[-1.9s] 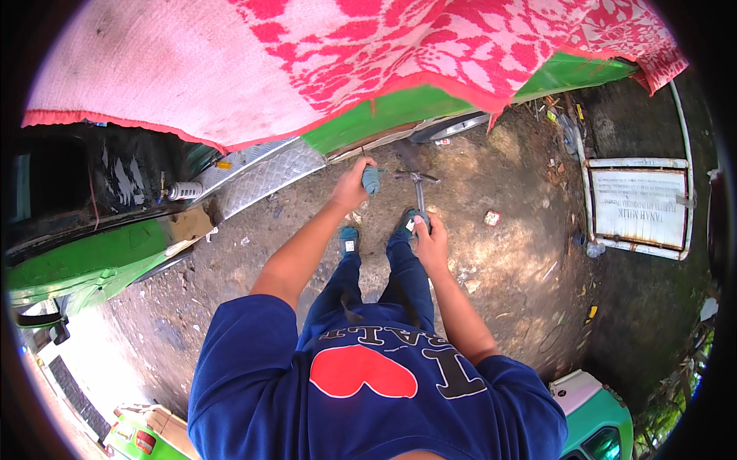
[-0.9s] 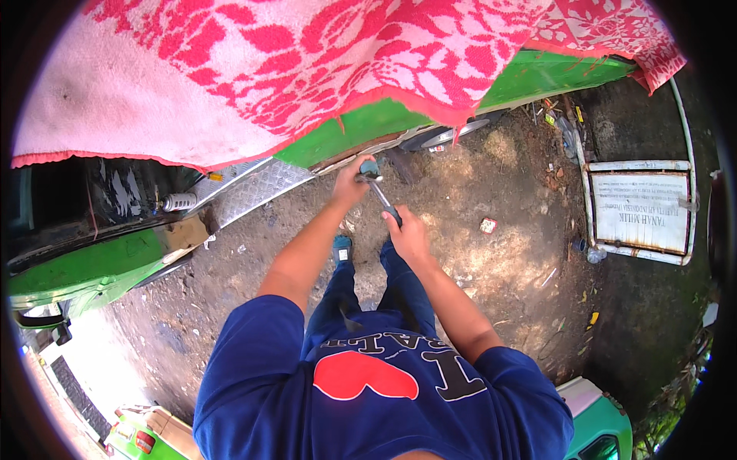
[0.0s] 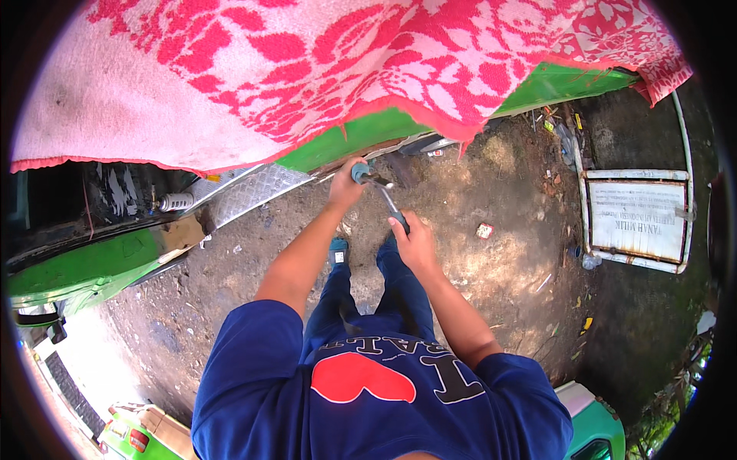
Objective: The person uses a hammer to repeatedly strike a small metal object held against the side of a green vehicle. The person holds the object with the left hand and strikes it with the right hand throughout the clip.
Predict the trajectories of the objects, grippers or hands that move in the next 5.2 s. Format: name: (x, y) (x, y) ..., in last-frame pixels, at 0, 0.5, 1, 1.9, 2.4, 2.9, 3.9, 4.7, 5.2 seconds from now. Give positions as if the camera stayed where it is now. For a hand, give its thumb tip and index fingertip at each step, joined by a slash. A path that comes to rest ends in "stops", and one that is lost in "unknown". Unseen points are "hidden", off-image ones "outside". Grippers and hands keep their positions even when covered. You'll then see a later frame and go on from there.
metal hammer with dark grip: (391, 204) (414, 216) (424, 211) (412, 204) (463, 194) (454, 192) (440, 190) (449, 198) (461, 197)
chisel with teal handle: (359, 172) (368, 192) (384, 186) (388, 171) (407, 177) (402, 166) (407, 171) (396, 171) (405, 173)
left hand: (369, 176)/(365, 160) (373, 191)/(372, 177) (392, 186)/(389, 172) (391, 179)/(393, 162) (412, 176)/(409, 164) (398, 169)/(400, 154) (408, 169)/(406, 153) (406, 170)/(400, 156) (417, 172)/(410, 160)
right hand: (393, 221)/(400, 216) (410, 231)/(412, 230) (419, 226)/(421, 226) (415, 220)/(420, 217) (461, 208)/(463, 207) (454, 206)/(455, 204) (441, 204)/(445, 204) (450, 213)/(452, 213) (460, 212)/(462, 211)

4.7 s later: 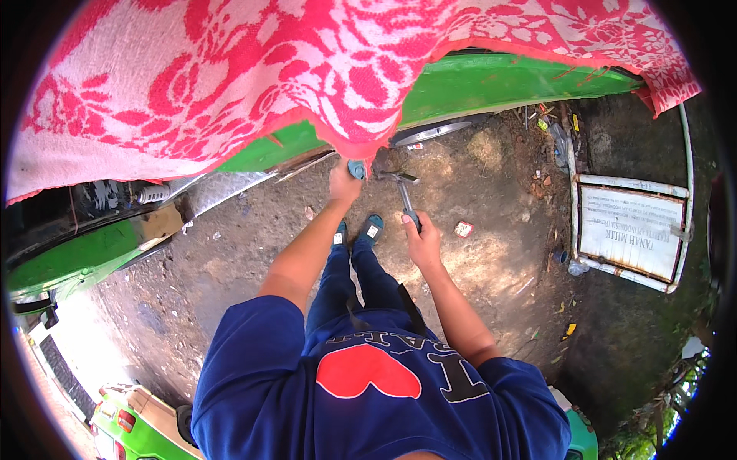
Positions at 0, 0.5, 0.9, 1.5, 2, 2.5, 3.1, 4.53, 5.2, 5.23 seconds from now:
metal hammer with dark grip: (407, 201) (420, 200) (411, 194) (391, 181) (410, 186) (411, 191) (414, 193) hidden (365, 228) (368, 226)
chisel with teal handle: (356, 169) (363, 172) (363, 158) (359, 154) (367, 164) (360, 173) (350, 183) (297, 200) (334, 194) (337, 192)
left hand: (366, 168)/(360, 153) (376, 171)/(369, 158) (376, 164)/(368, 147) (369, 161)/(365, 142) (373, 165)/(366, 149) (370, 171)/(361, 157) (360, 183)/(353, 169) (298, 201)/(299, 187) (332, 197)/(339, 181) (336, 195)/(344, 181)
right hand: (405, 217)/(409, 216) (416, 216)/(420, 215) (411, 211)/(413, 209) (398, 199)/(403, 195) (405, 200)/(409, 197) (410, 208)/(414, 208) (413, 211)/(416, 209) unknown

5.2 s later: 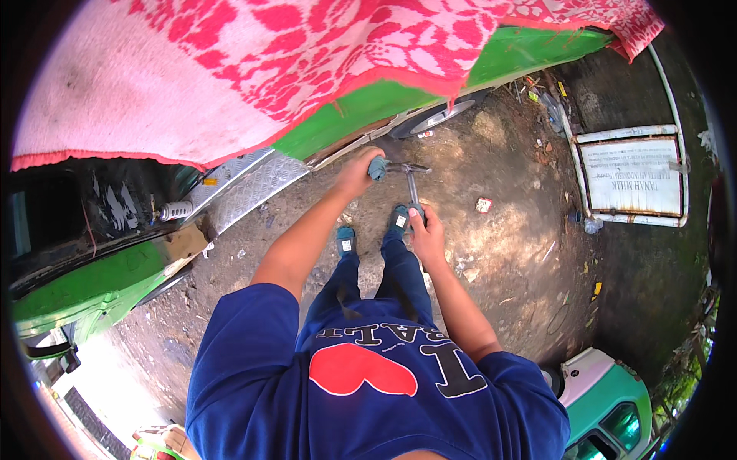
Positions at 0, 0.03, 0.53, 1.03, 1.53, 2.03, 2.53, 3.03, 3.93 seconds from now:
metal hammer with dark grip: (413, 193) (416, 191) (441, 179) (445, 165) (450, 158) (450, 156) (445, 158) stops
chisel with teal handle: (377, 168) (380, 165) (395, 153) (388, 150) (385, 150) (386, 149) (379, 150) stops
left hand: (375, 171)/(381, 154) (378, 169)/(385, 153) (392, 156)/(400, 143) (387, 155)/(397, 141) (383, 157)/(394, 142) (382, 155)/(394, 140) (378, 153)/(387, 141) stops
right hand: (411, 209)/(410, 209) (413, 208)/(413, 208) (439, 195)/(435, 197) (444, 180)/(440, 183) (452, 172)/(449, 174) (451, 171)/(450, 173) (444, 174)/(442, 176) stops

